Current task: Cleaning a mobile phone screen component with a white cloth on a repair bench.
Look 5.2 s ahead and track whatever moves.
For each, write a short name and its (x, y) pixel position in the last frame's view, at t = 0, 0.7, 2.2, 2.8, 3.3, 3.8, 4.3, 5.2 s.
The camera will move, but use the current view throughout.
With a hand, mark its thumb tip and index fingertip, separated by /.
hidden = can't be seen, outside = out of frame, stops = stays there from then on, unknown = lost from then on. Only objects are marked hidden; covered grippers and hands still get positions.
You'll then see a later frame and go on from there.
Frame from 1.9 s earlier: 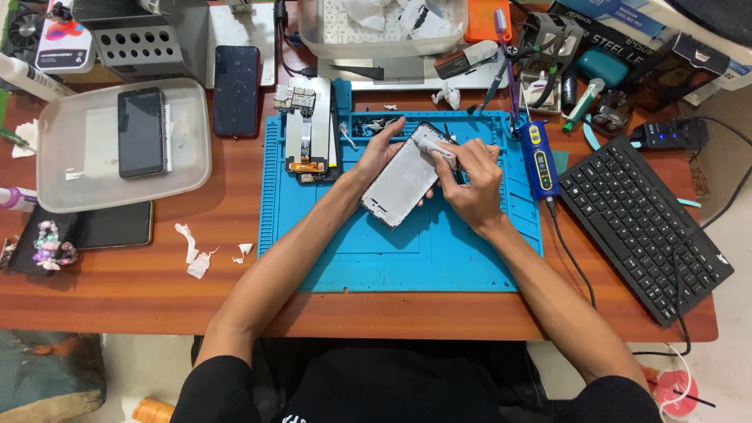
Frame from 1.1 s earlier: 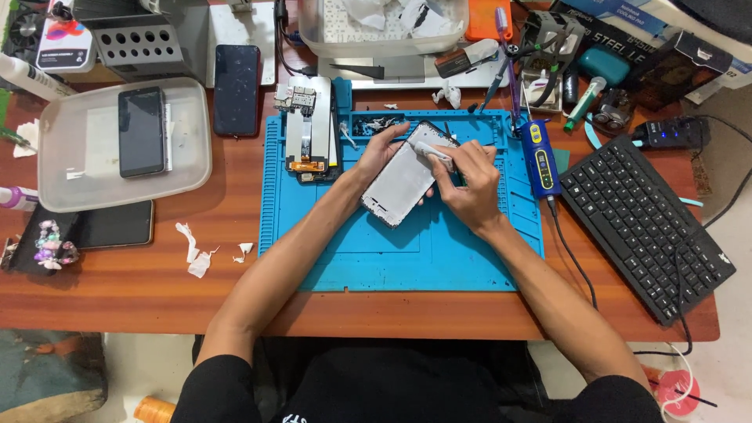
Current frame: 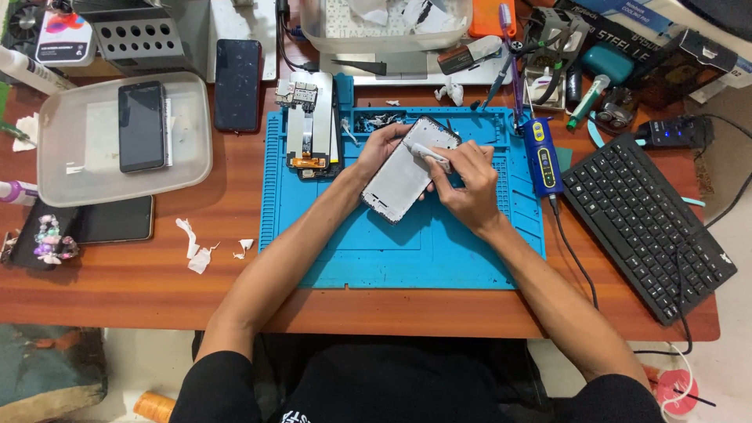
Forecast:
small white glue tube: (429, 154) (410, 174) (415, 169) (417, 167) (418, 166) (419, 164) stops
right hand: (428, 158)/(428, 150) (410, 178)/(406, 171) (414, 173)/(413, 165) (417, 170)/(415, 163) (416, 170)/(416, 162) (418, 169)/(418, 160) stops

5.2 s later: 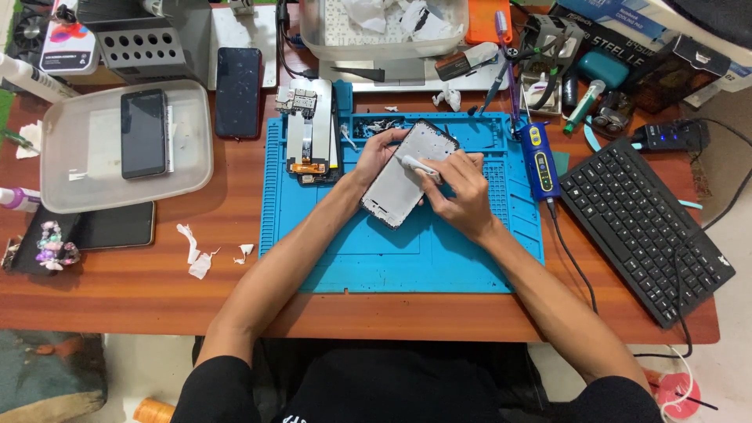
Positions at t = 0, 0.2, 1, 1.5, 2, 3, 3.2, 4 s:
small white glue tube: (421, 167) (429, 163) (415, 174) (441, 163) (447, 157) (452, 163) (451, 157) (440, 149)
left hand: (400, 140)/(418, 143) (405, 137)/(425, 147) (423, 143)/(431, 159) (421, 138)/(430, 155) (417, 131)/(430, 148) stops
right hand: (419, 170)/(420, 163) (429, 166)/(427, 157) (414, 178)/(418, 170) (444, 166)/(447, 162) (442, 161)/(450, 157) (443, 156)/(459, 158) (439, 166)/(463, 159) (433, 154)/(440, 148)

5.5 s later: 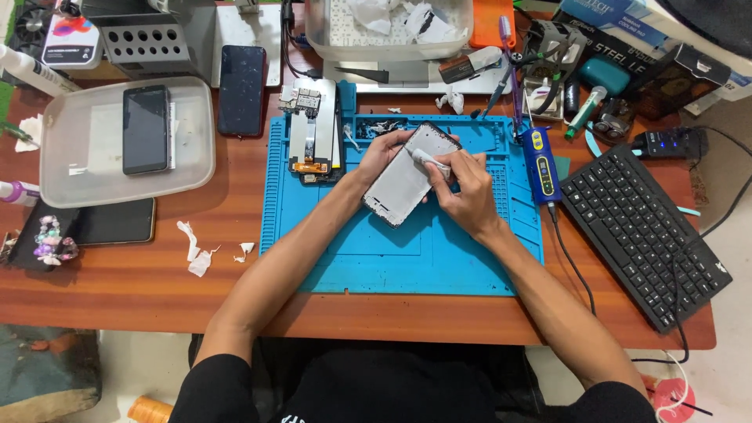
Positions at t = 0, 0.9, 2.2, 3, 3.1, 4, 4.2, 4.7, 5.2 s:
phone frame with grey inner plate: (409, 174) (408, 174) (409, 174) (408, 174) (409, 175) (400, 127) (395, 124) (396, 120) (416, 105)
small white glue tube: (430, 161) (428, 163) (422, 169) (427, 163) (439, 155) (463, 129) (459, 133) (445, 144) (499, 114)
left hand: (405, 139)/(423, 136) (402, 139)/(419, 134) (401, 135)/(418, 131) (405, 138)/(424, 136) (413, 136)/(432, 143) (367, 98)/(407, 91) (361, 97)/(400, 89) (359, 97)/(398, 84) (361, 100)/(392, 91)
right hand: (426, 165)/(432, 163) (426, 167)/(431, 163) (418, 173)/(423, 169) (423, 168)/(430, 166) (433, 161)/(440, 161) (482, 130)/(472, 134) (473, 133)/(461, 135) (456, 139)/(450, 145) (512, 120)/(492, 114)

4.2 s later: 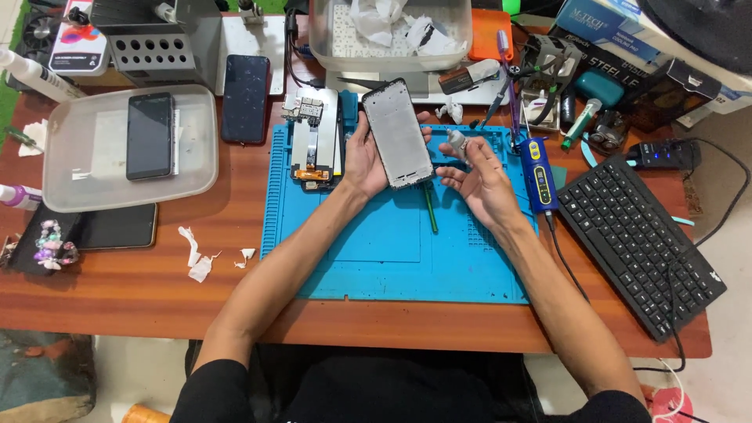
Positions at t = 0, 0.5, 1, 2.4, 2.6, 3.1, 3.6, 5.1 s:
phone frame with grey inner plate: (397, 134) (398, 130) (418, 115) (431, 140) (426, 161) (417, 174) (417, 181) (415, 182)
small white glue tube: (459, 143) (446, 153) (498, 125) (517, 124) (505, 125) (465, 148) (459, 157) (455, 157)
left hand: (365, 107)/(402, 100) (363, 108)/(401, 95) (364, 110)/(394, 102) (374, 108)/(429, 126) (399, 116)/(446, 143) (415, 132)/(448, 165) (421, 139)/(448, 169) (420, 141)/(446, 166)
right hand: (473, 143)/(461, 145) (457, 149)/(450, 155) (511, 131)/(492, 125) (526, 130)/(505, 123) (516, 131)/(498, 126) (461, 150)/(466, 152) (451, 158)/(459, 161) (450, 160)/(456, 163)

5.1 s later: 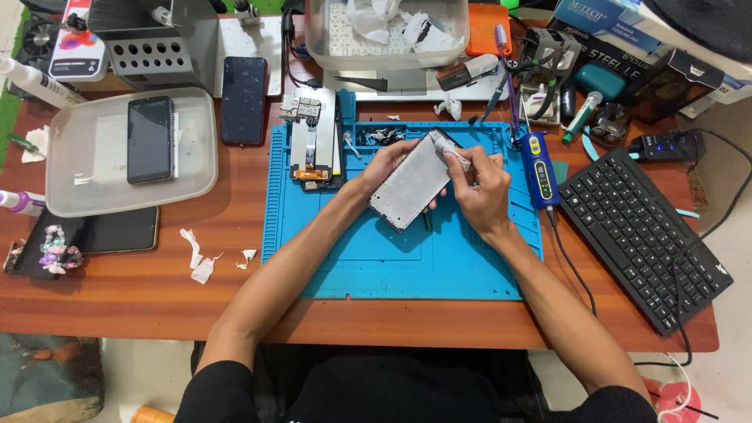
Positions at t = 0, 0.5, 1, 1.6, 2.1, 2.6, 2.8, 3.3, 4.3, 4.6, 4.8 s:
small white glue tube: (454, 154) (453, 154) (450, 154) (446, 158) (444, 159) (444, 158) (441, 160) (440, 161) (435, 168) stops
left hand: (417, 138)/(444, 163) (418, 139)/(444, 162) (416, 138)/(443, 159) (417, 140)/(441, 157) (418, 143)/(439, 155) (417, 142)/(439, 159) (417, 142)/(435, 155) (415, 141)/(434, 156) (407, 147)/(427, 150) (403, 149)/(423, 149) (409, 150)/(430, 149)
right hand: (448, 157)/(454, 159) (447, 156)/(452, 157) (447, 159)/(451, 162) (442, 162)/(447, 163) (439, 164)/(443, 166) (440, 162)/(444, 165) (437, 165)/(441, 167) (437, 166)/(440, 169) (429, 171)/(434, 172) stops

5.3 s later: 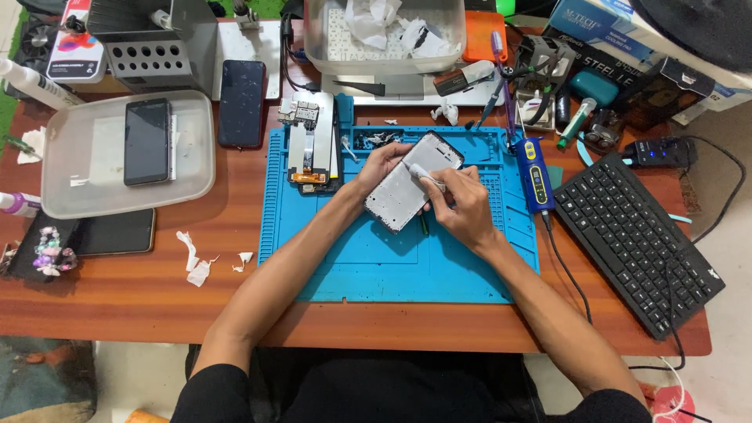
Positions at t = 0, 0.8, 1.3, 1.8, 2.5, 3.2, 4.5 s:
small white glue tube: (427, 176) (423, 178) (422, 179) (422, 180) (418, 184) stops

